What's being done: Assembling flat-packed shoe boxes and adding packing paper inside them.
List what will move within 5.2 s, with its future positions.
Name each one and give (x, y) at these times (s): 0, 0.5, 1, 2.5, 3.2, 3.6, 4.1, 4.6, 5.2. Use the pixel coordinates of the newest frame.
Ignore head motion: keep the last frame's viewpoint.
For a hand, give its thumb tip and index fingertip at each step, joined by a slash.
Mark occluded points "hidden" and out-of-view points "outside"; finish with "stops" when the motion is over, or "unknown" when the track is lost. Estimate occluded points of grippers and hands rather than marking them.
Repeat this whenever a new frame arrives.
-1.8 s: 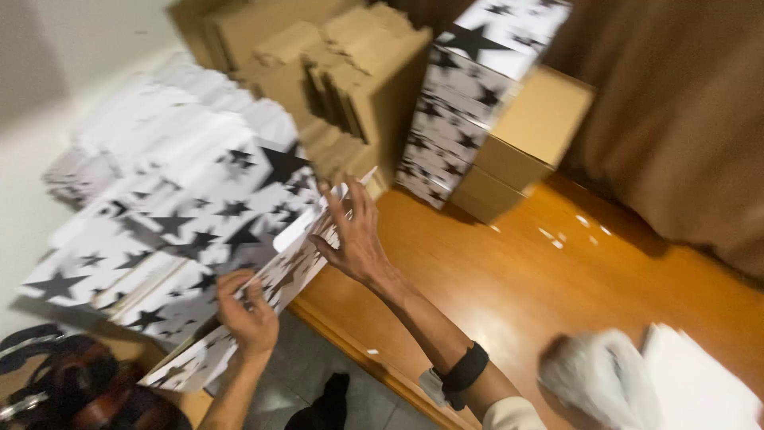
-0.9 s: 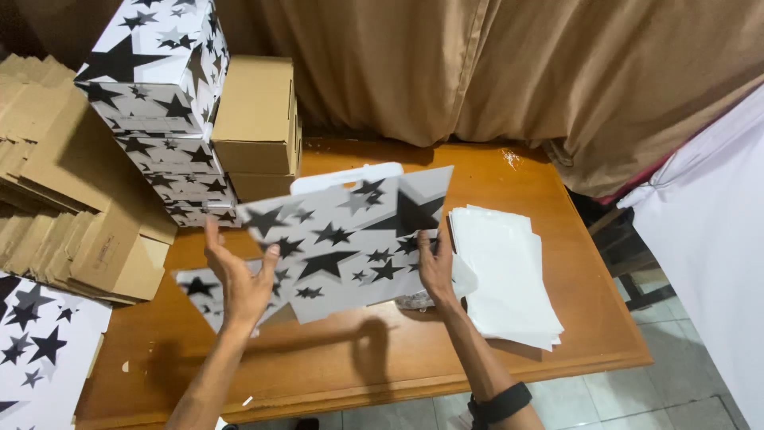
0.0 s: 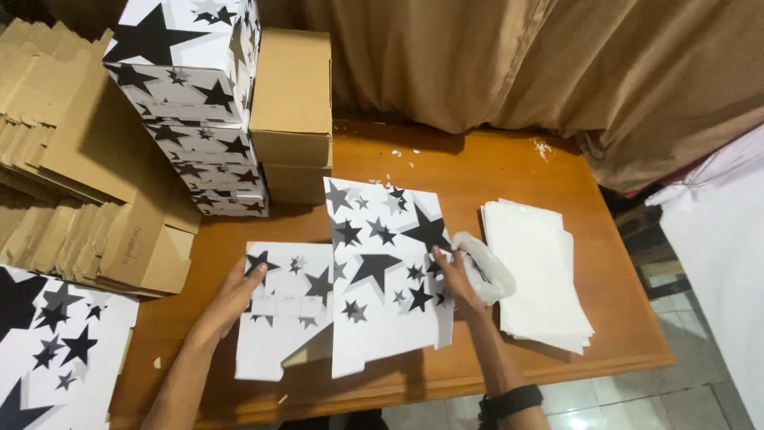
white shoe box with black stars: (352, 284) (348, 291) (357, 287) (341, 291) (342, 293) (354, 286) (353, 288) (359, 297) (333, 282)
left hand: (260, 271)/(260, 260) (316, 260)/(300, 236) (332, 268)/(315, 242) (290, 283)/(283, 274) (279, 307)/(269, 273) (303, 321)/(277, 294) (276, 271)/(279, 276) (319, 346)/(289, 277) (290, 281)/(240, 262)
right hand: (436, 252)/(447, 245) (394, 253)/(373, 255) (434, 278)/(441, 266) (408, 284)/(414, 264) (405, 313)/(418, 267) (410, 318)/(420, 288) (409, 318)/(423, 266) (436, 262)/(428, 270) (398, 293)/(406, 266)

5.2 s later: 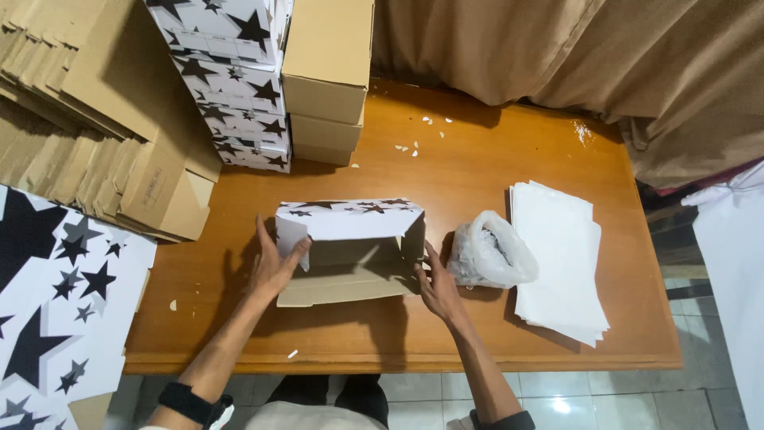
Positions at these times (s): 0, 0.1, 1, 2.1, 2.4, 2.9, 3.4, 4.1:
white shoe box with black stars: (351, 248) (357, 247) (365, 265) (392, 266) (392, 271) (390, 269) (376, 270) (372, 274)
left hand: (307, 243)/(255, 219) (313, 253)/(262, 217) (293, 244)/(281, 221) (335, 325)/(337, 254) (346, 337)/(343, 277) (321, 282)/(313, 251) (297, 251)/(292, 261) (310, 274)/(313, 231)
right hand: (417, 266)/(427, 239) (424, 264)/(431, 239) (438, 274)/(440, 265) (494, 228)/(481, 226) (485, 230)/(482, 224) (470, 249)/(484, 224) (450, 273)/(448, 251) (425, 291)/(449, 251)

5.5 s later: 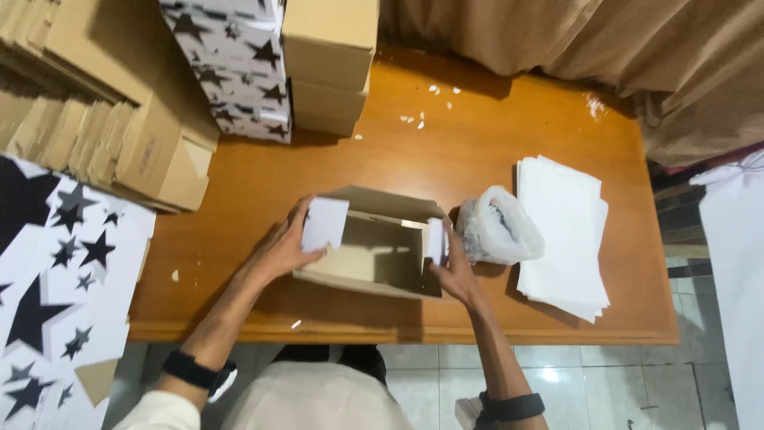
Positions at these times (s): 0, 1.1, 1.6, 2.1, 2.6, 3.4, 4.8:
white shoe box with black stars: (372, 244) (365, 239) (369, 234) (373, 232) (377, 229) (371, 244) (364, 247)
left hand: (323, 252)/(309, 193) (296, 206)/(282, 197) (324, 238)/(289, 220) (324, 224)/(302, 191) (343, 221)/(304, 189) (311, 220)/(297, 212) (341, 268)/(332, 227)
right hand: (433, 265)/(445, 219) (420, 265)/(427, 262) (397, 271)/(421, 233) (403, 269)/(415, 237) (401, 269)/(409, 242) (427, 250)/(437, 226) (407, 269)/(408, 227)

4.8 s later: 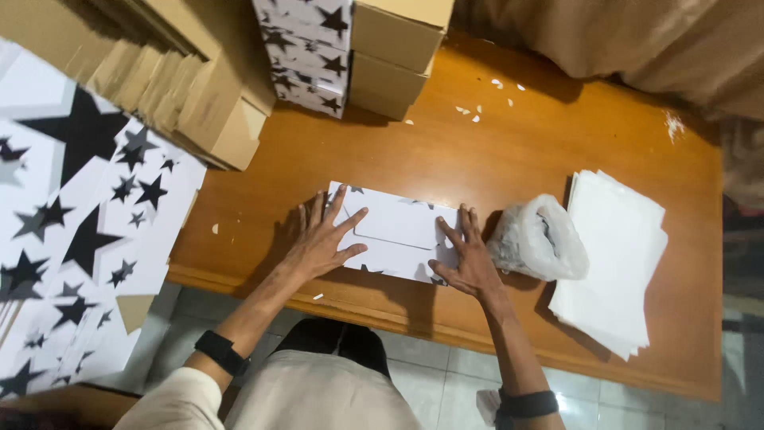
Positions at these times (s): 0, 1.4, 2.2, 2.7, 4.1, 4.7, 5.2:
white shoe box with black stars: (392, 234) (403, 227) (406, 235) (398, 230) (405, 222) (399, 225) (403, 228)
left hand: (365, 251)/(363, 209) (321, 212)/(319, 210) (345, 240)/(325, 233) (328, 264)/(314, 273) (339, 242)/(324, 245) (350, 287)/(364, 273) (360, 283)/(361, 264)
right hand: (431, 264)/(439, 222) (474, 252)/(482, 232) (455, 260)/(472, 260) (463, 278)/(463, 291) (465, 271)/(481, 260) (430, 296)/(419, 284) (420, 304)/(430, 289)

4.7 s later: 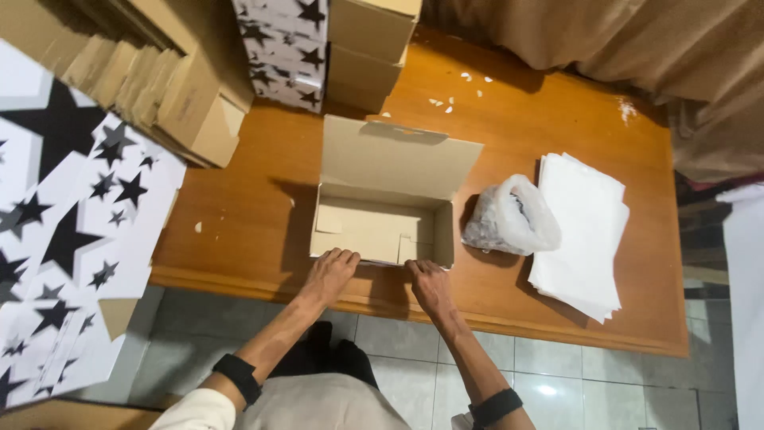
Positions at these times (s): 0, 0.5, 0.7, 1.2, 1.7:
left hand: (342, 271)/(355, 256) (352, 263)/(352, 246) (392, 265)/(396, 242) (523, 280)/(523, 264) (544, 276)/(529, 266)
right hand: (420, 275)/(409, 264) (411, 279)/(419, 264) (474, 250)/(479, 237) (594, 245)/(595, 239) (602, 300)/(612, 302)

